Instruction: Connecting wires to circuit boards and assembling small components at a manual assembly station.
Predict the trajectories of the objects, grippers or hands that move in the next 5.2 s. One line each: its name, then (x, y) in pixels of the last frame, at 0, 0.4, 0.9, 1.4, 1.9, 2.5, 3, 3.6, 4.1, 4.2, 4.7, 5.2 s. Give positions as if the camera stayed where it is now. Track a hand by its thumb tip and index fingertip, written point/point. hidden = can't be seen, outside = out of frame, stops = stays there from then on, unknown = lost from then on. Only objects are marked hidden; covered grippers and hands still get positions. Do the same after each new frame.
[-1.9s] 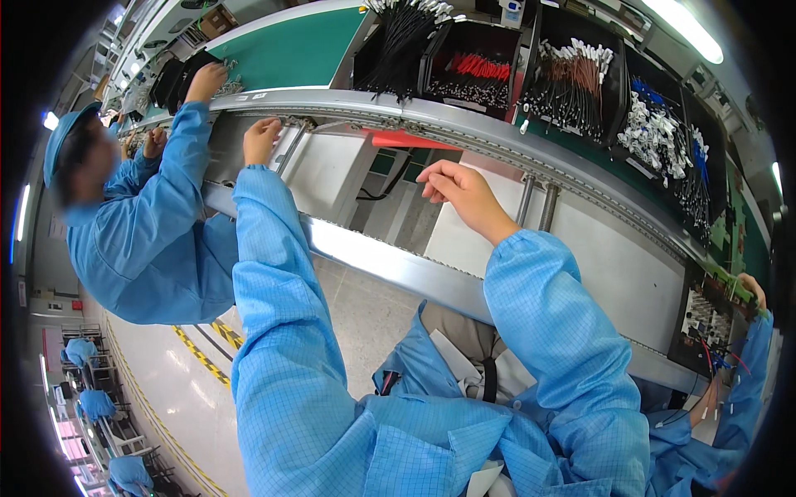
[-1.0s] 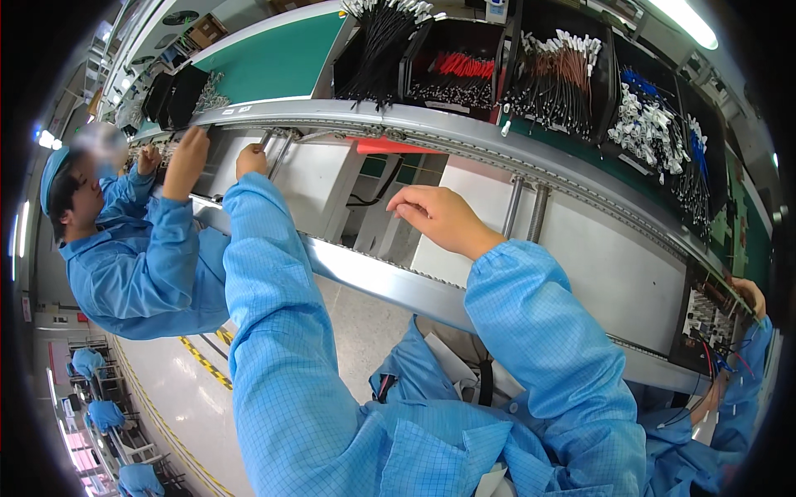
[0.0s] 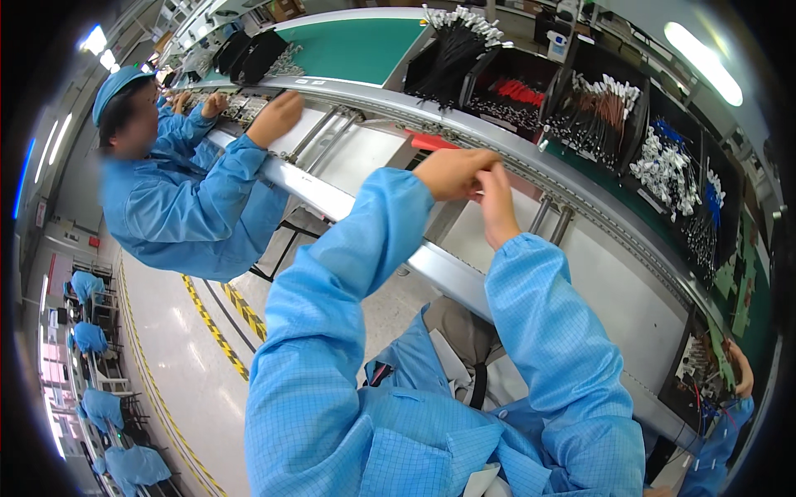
left hand: (479, 186)/(500, 161) (506, 183)/(527, 176) (509, 191)/(523, 187) (506, 185)/(522, 186) (524, 190)/(544, 180) (512, 192)/(532, 186) (501, 187)/(515, 178) (495, 179)/(513, 176) (494, 207)/(525, 190) (496, 210)/(532, 187) (503, 188)/(519, 180) (495, 177)/(500, 176)
right hand: (480, 168)/(473, 165) (520, 167)/(508, 158) (534, 163)/(513, 152) (527, 158)/(508, 148) (529, 158)/(513, 154) (538, 163)/(512, 154) (530, 160)/(496, 146) (512, 152)/(482, 143) (501, 162)/(488, 160) (502, 162)/(491, 161) (521, 151)/(497, 150) (505, 154)/(483, 158)

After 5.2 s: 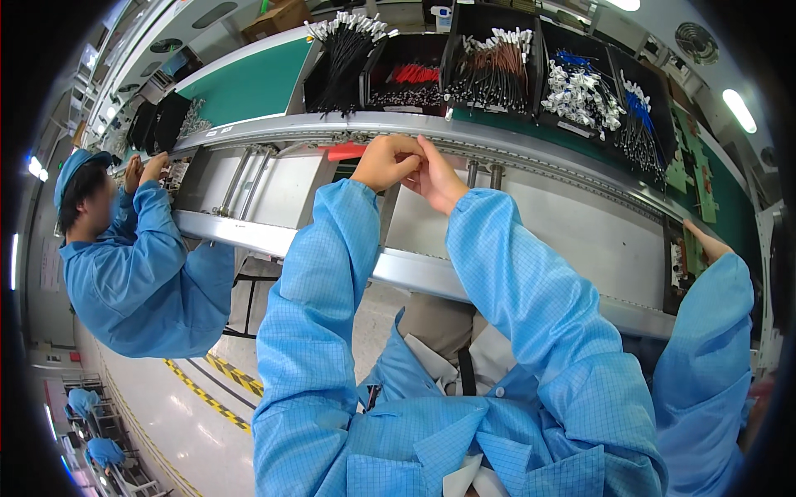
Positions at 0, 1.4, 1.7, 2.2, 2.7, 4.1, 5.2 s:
left hand: (416, 161)/(421, 158) (411, 180)/(408, 187) (403, 176)/(402, 178) (415, 179)/(418, 182) (434, 178)/(447, 176) (473, 207)/(476, 207) (455, 179)/(482, 183)
right hand: (420, 136)/(400, 147) (410, 152)/(393, 166) (408, 150)/(386, 161) (418, 157)/(399, 170) (441, 149)/(424, 165) (477, 195)/(465, 195) (488, 160)/(481, 173)

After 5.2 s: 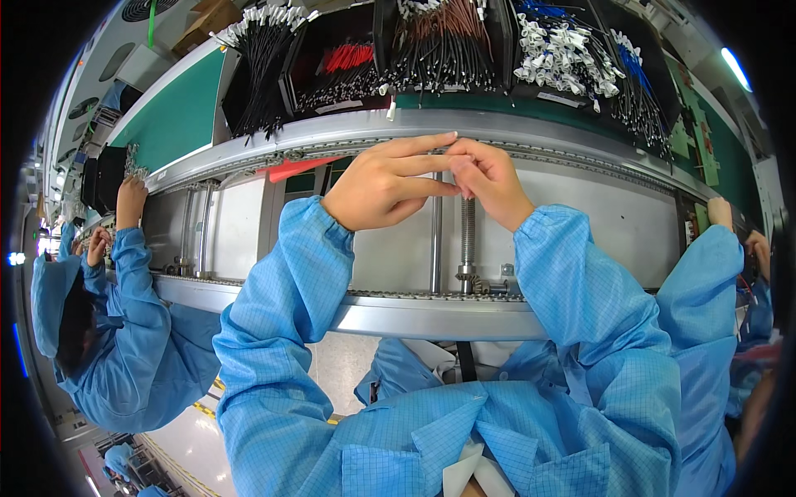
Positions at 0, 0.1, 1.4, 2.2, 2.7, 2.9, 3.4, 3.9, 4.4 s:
left hand: (415, 189)/(450, 190) (415, 189)/(448, 190) (445, 240)/(454, 247) (444, 240)/(456, 247) unknown
right hand: (453, 158)/(447, 174) (446, 162)/(443, 171) (445, 240)/(449, 244) (445, 239)/(447, 242) (446, 236)/(445, 240) (445, 233)/(447, 237) (446, 227)/(450, 236) (447, 225)/(452, 233) (456, 221)/(449, 221)

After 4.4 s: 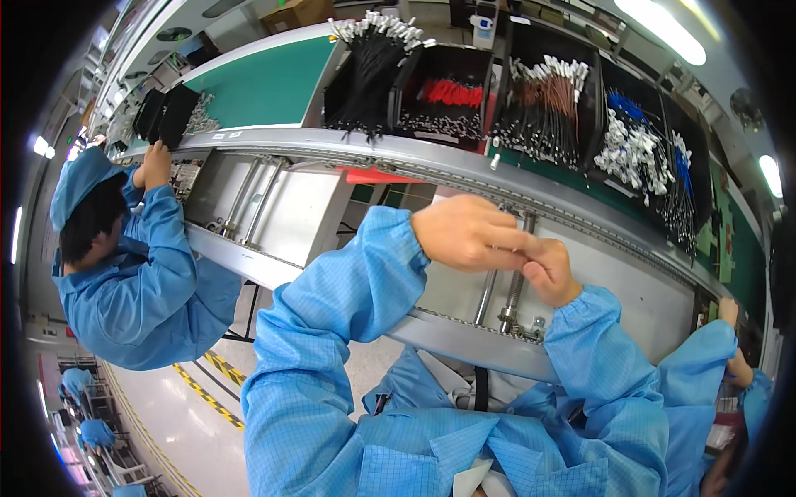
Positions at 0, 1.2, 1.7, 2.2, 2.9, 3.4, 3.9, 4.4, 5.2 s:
pair of black wires with white connectors: hidden hidden hidden (332, 36) (456, 262) (469, 288) (444, 272) (440, 284) (443, 295)
left hand: (502, 249)/(519, 253) (354, 70)/(351, 68) (349, 88)/(347, 87) (326, 41)/(329, 42) (472, 188)/(477, 190) (499, 226)/(506, 232) (501, 246)/(525, 232) (496, 246)/(520, 244) (494, 257)/(517, 255)
right hand: (524, 266)/(515, 265) (494, 285)/(497, 286) (479, 296)/(487, 295) (480, 282)/(487, 283) (508, 229)/(497, 214) (506, 235)/(517, 217) (507, 241)/(513, 235) (508, 249)/(514, 244) (513, 262)/(517, 257)

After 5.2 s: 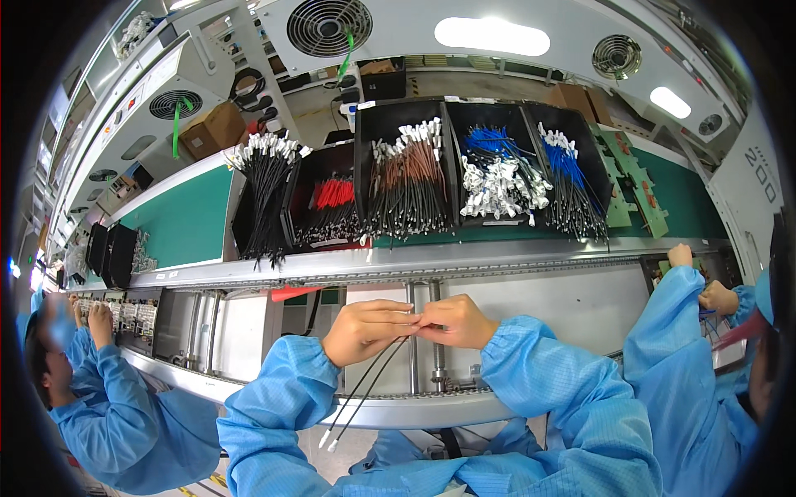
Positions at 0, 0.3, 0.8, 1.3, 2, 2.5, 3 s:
pair of black wires with white connectors: (367, 381) (382, 391) (383, 398) (421, 399) (394, 392) (477, 365) (356, 322)
left hand: (400, 336)/(417, 329) (403, 344)/(416, 336) (401, 351)/(413, 343) (404, 355)/(415, 348) (408, 339)/(419, 333) (425, 328)/(435, 320) (415, 320)/(419, 311)
right hand: (421, 333)/(422, 328) (420, 337)/(421, 333) (421, 345)/(419, 339) (418, 352)/(417, 344) (426, 333)/(424, 327) (426, 329)/(427, 328) (417, 323)/(428, 319)

